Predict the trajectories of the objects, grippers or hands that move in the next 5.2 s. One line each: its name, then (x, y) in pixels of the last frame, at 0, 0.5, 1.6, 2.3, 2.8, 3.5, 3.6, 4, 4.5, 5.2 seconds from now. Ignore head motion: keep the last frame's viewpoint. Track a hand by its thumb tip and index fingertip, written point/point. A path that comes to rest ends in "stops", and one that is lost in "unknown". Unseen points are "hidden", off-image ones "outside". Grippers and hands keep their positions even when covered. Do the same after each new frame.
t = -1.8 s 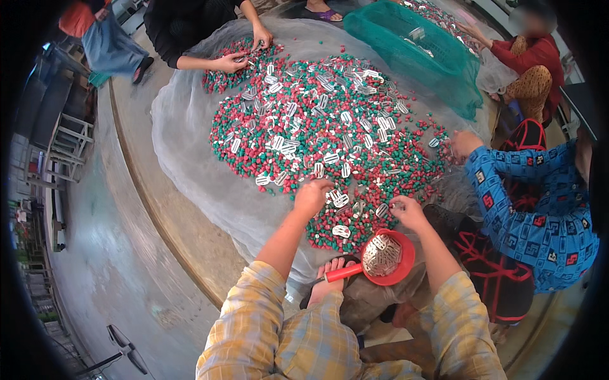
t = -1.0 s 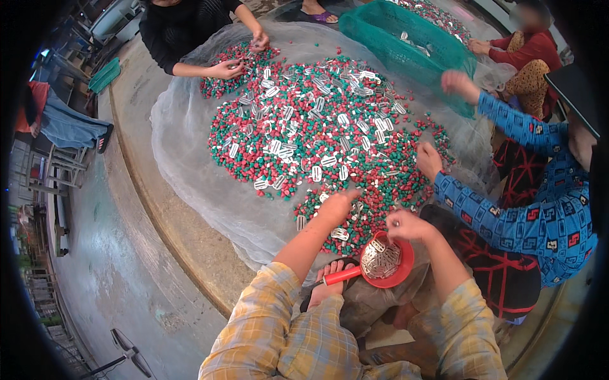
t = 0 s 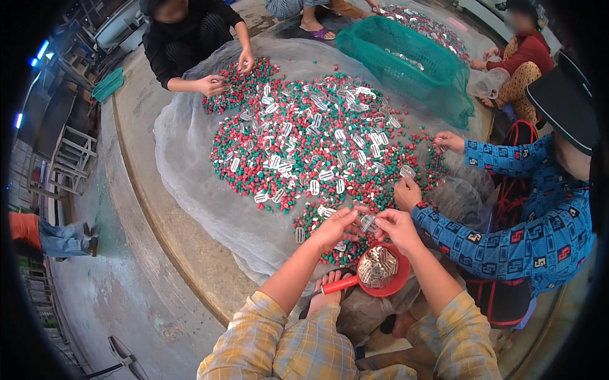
silver metal buckle: (367, 223) (385, 234) hidden hidden hidden hidden hidden hidden hidden hidden
silver metal buckle: hidden hidden (342, 221) (349, 228) (344, 223) (339, 227) (342, 226) (357, 231) hidden hidden
left hand: (360, 216)/(366, 213) (357, 220)/(357, 212) (337, 221)/(337, 205) (328, 213)/(330, 206) (320, 223)/(318, 218) (322, 218)/(320, 209) (324, 220)/(321, 210) (316, 213)/(314, 203) (292, 210)/(294, 210) (346, 244)/(345, 237)
right hand: (376, 219)/(374, 220) (388, 230)/(389, 230) (364, 248)/(362, 239) (347, 216)/(343, 215) (346, 232)/(348, 213) (345, 228)/(342, 220) (345, 228)/(346, 223) (350, 225)/(351, 220) (339, 250)/(339, 238) (366, 243)/(367, 236)

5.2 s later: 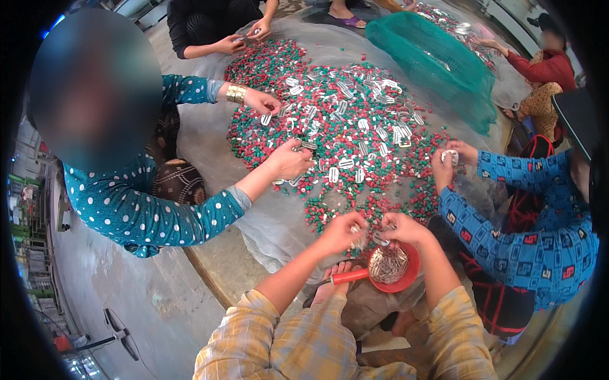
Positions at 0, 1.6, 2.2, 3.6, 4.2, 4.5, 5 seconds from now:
left hand: (362, 235)/(362, 228) (319, 213)/(324, 198) (321, 214)/(327, 202) (360, 178)/(372, 155) (338, 216)/(342, 205) (346, 190)/(350, 181) (345, 198)/(347, 188)
right hand: (382, 237)/(384, 230) (361, 221)/(358, 209) (398, 250)/(393, 241) (407, 235)/(409, 230) (369, 231)/(371, 218) (363, 233)/(370, 223) (388, 216)/(390, 211)

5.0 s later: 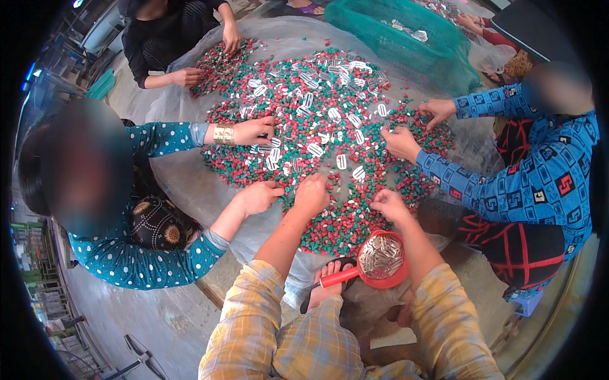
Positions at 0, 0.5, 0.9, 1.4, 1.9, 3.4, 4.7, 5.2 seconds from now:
left hand: (324, 194)/(325, 184) (343, 186)/(346, 179) (324, 192)/(323, 185) (301, 169)/(292, 167) (356, 218)/(353, 218) (363, 210)/(355, 197) (355, 157)/(346, 134) (332, 209)/(339, 194)
right hand: (372, 206)/(374, 200) (394, 202)/(390, 194) (354, 207)/(350, 194) (356, 210)/(361, 206) (385, 215)/(388, 217) (405, 237)/(409, 225) (426, 243)/(430, 235) (398, 217)/(407, 205)

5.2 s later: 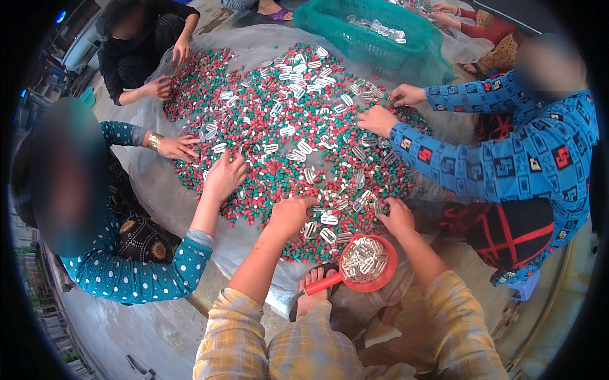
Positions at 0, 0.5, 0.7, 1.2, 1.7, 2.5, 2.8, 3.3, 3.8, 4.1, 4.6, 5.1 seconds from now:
left hand: (310, 214)/(316, 199) (334, 196)/(329, 192) (308, 176)/(300, 175) (318, 176)/(313, 169) (337, 187)/(335, 190) (348, 211)/(343, 200) (347, 221)/(343, 216) (337, 202)/(334, 196) (339, 230)/(343, 218) (333, 217)/(335, 204) (351, 243)/(350, 228) (300, 198)/(296, 194)
right hand: (380, 217)/(388, 204) (380, 199)/(385, 195) (373, 180)/(375, 179) (371, 184)/(372, 182) (368, 196)/(368, 190) (374, 194)/(372, 191) (358, 209)/(361, 195) (368, 247)/(370, 238) (390, 227)/(387, 220) (387, 233)/(385, 225) (389, 233)/(388, 224) (377, 208)/(377, 207)

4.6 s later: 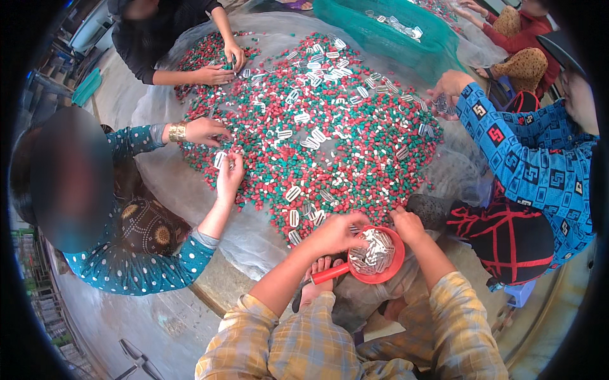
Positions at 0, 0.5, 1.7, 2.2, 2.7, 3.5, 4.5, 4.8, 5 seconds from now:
silver metal buckle: hidden (318, 227) (318, 227) (318, 227) (318, 227) (305, 224) hidden hidden hidden
left hand: (361, 236)/(361, 220) (312, 187)/(308, 183) (292, 192)/(291, 185) (290, 220)/(284, 212) (302, 231)/(295, 220) (309, 213)/(314, 212) (297, 165)/(300, 149) (320, 153)/(328, 143) (318, 188)/(326, 179)
right hand: (395, 226)/(394, 217) (387, 202)/(387, 201) (374, 254)/(377, 243) (338, 222)/(335, 214) (336, 219)/(343, 215) (345, 215)/(350, 209) (388, 233)/(388, 217) (384, 231)/(383, 216) (381, 233)/(380, 218)

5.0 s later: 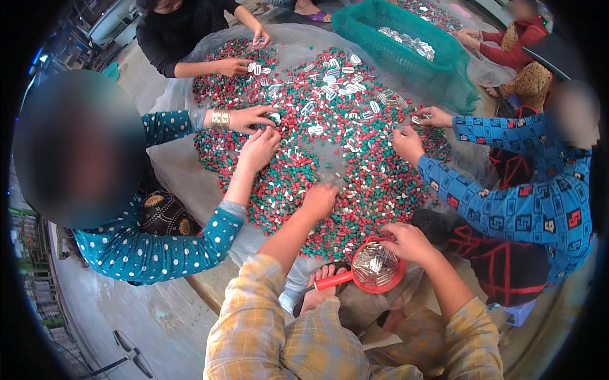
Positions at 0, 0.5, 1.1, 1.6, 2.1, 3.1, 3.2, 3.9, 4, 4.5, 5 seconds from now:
silver metal buckle: hidden (331, 214) (361, 240) (357, 235) (356, 229) hidden hidden hidden hidden hidden hidden
left hand: (329, 197)/(337, 189) (327, 218)/(330, 207) (370, 246)/(369, 235) (365, 248)/(364, 213) (363, 231)/(362, 224) (332, 216)/(337, 200) (332, 221)/(338, 204) (325, 209)/(322, 202) (321, 196)/(322, 190) (328, 215)/(325, 207) (317, 184)/(325, 178)
right hand: (384, 243)/(384, 229) (360, 244)/(362, 232) (381, 223)/(384, 220) (365, 240)/(365, 225) (363, 241)/(367, 224) (381, 245)/(383, 231) (379, 245)/(381, 232) (363, 224)/(363, 222) (360, 222)/(364, 220) (353, 214)/(357, 205) (369, 230)/(374, 228)

